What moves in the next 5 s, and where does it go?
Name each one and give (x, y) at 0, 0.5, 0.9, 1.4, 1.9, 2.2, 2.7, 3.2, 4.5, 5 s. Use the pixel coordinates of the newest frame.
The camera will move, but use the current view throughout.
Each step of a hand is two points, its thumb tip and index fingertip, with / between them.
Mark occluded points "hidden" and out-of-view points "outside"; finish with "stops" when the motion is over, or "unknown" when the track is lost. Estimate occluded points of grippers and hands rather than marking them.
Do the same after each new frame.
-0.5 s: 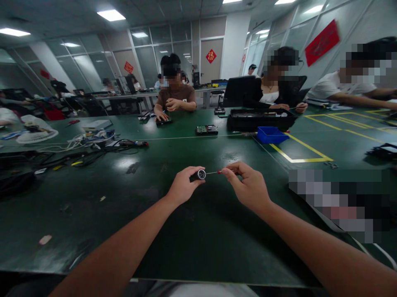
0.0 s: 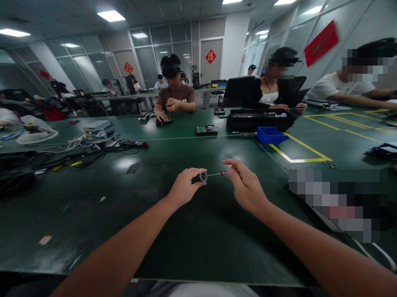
right hand: (229, 168)/(222, 165) (231, 160)/(227, 165) (232, 160)/(227, 164) (224, 170)/(222, 171) (225, 168)/(221, 167) (227, 167)/(223, 167) (234, 159)/(229, 164) (225, 165)/(225, 170) (227, 168)/(221, 168) (234, 158)/(232, 165)

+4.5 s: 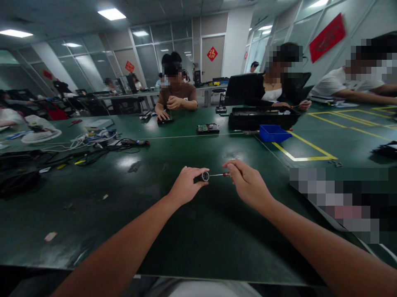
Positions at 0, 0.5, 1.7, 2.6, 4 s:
small red-handled screwdriver: (224, 174) (226, 169) (225, 174) (226, 168) (234, 159)
left hand: (207, 182)/(210, 171) (204, 179)/(209, 168) (208, 184)/(211, 172) (204, 180)/(208, 169) (215, 174)/(214, 175)
right hand: (228, 166)/(223, 167) (236, 156)/(233, 163) (229, 165)/(222, 163) (234, 157)/(232, 163) (245, 154)/(241, 154)

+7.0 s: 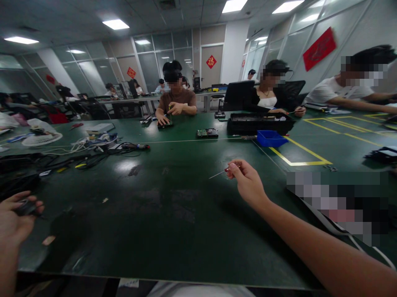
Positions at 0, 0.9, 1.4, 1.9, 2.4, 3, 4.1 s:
wristwatch with black strap: hidden (186, 173) (201, 177) (201, 178) (202, 179) (201, 178) (205, 180)
small red-handled screwdriver: (225, 171) (227, 169) (224, 176) (221, 173) (221, 173) (219, 177) (225, 173)
right hand: (230, 164)/(227, 166) (232, 163)/(229, 166) (232, 165)/(227, 169) (227, 169)/(223, 168) (227, 168)/(224, 168) (224, 178)/(219, 176) (232, 161)/(231, 167)

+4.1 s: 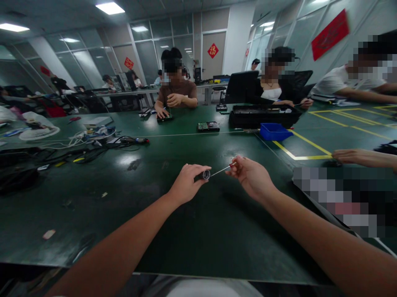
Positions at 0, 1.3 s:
right hand: (235, 155)/(234, 161) (228, 168)/(222, 161)

